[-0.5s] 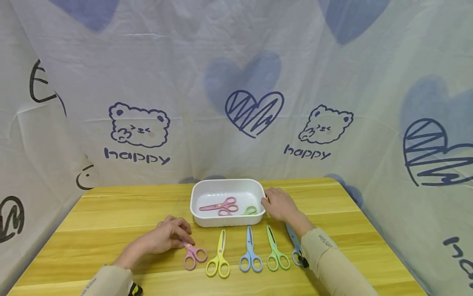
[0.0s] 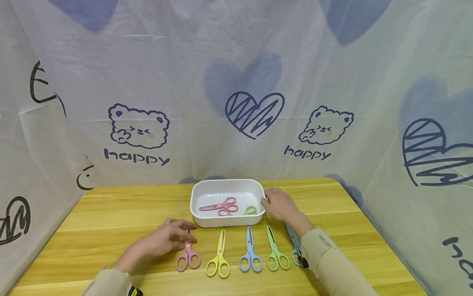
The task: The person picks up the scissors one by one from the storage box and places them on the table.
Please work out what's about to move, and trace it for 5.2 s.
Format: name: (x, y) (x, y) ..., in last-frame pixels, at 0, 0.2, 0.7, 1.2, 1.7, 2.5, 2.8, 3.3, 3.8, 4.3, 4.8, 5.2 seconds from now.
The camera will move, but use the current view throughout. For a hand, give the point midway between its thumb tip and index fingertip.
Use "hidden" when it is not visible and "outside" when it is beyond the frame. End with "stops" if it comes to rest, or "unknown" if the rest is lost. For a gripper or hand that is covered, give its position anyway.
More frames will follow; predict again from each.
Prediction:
left hand: (192, 238) (192, 233) (192, 240) (195, 242) (196, 242) (196, 224) (202, 212) (213, 197) (219, 190) (228, 193) (229, 199) (228, 200)

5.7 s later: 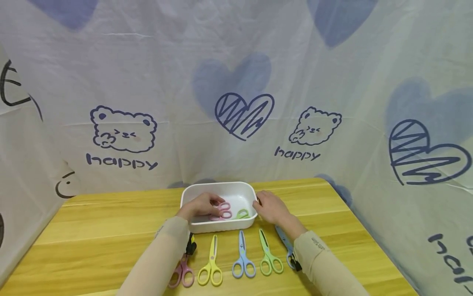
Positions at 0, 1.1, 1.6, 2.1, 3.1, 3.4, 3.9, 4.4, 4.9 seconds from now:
pink scissors: (220, 210) (219, 208) (220, 205) (220, 201) (201, 207) (192, 214) (172, 230) (155, 251) (153, 253)
left hand: (223, 206) (219, 203) (220, 200) (219, 194) (201, 200) (193, 206) (177, 220) (162, 238) (162, 244)

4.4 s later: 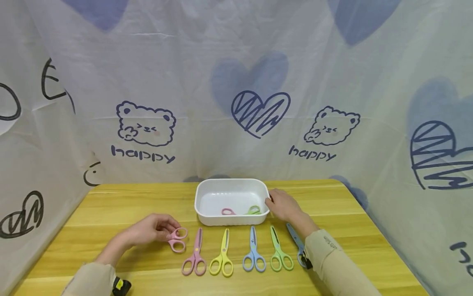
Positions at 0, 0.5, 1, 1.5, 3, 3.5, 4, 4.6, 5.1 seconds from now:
pink scissors: (173, 238) (171, 240) (170, 241) (172, 244) (163, 257) (163, 258) (162, 258) (168, 260) (168, 260)
left hand: (178, 229) (177, 234) (178, 234) (176, 237) (169, 248) (170, 249) (170, 249) (177, 239) (190, 212)

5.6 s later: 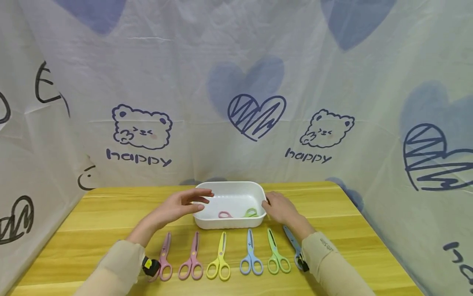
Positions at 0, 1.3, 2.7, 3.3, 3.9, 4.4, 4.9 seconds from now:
left hand: (209, 197) (231, 207) (228, 213) (229, 212) stops

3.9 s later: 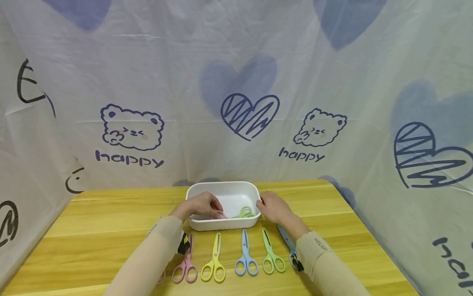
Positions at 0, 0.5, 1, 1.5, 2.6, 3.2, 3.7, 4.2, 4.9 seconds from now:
pink scissors: (222, 215) (222, 215) (225, 214) (224, 207) (211, 194) (186, 201) (163, 213) (138, 228) (122, 261)
left hand: (220, 212) (222, 212) (221, 210) (220, 204) (207, 193) (183, 201) (161, 212) (141, 229) (125, 257)

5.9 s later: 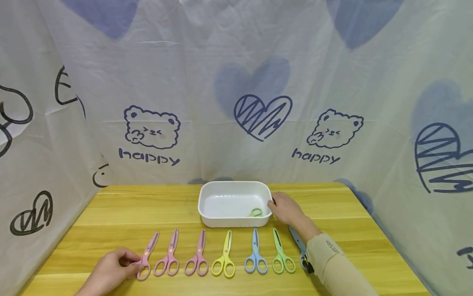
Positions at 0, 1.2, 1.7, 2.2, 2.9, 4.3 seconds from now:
left hand: (146, 256) (145, 237) (170, 204) (199, 189) (232, 185) (254, 208)

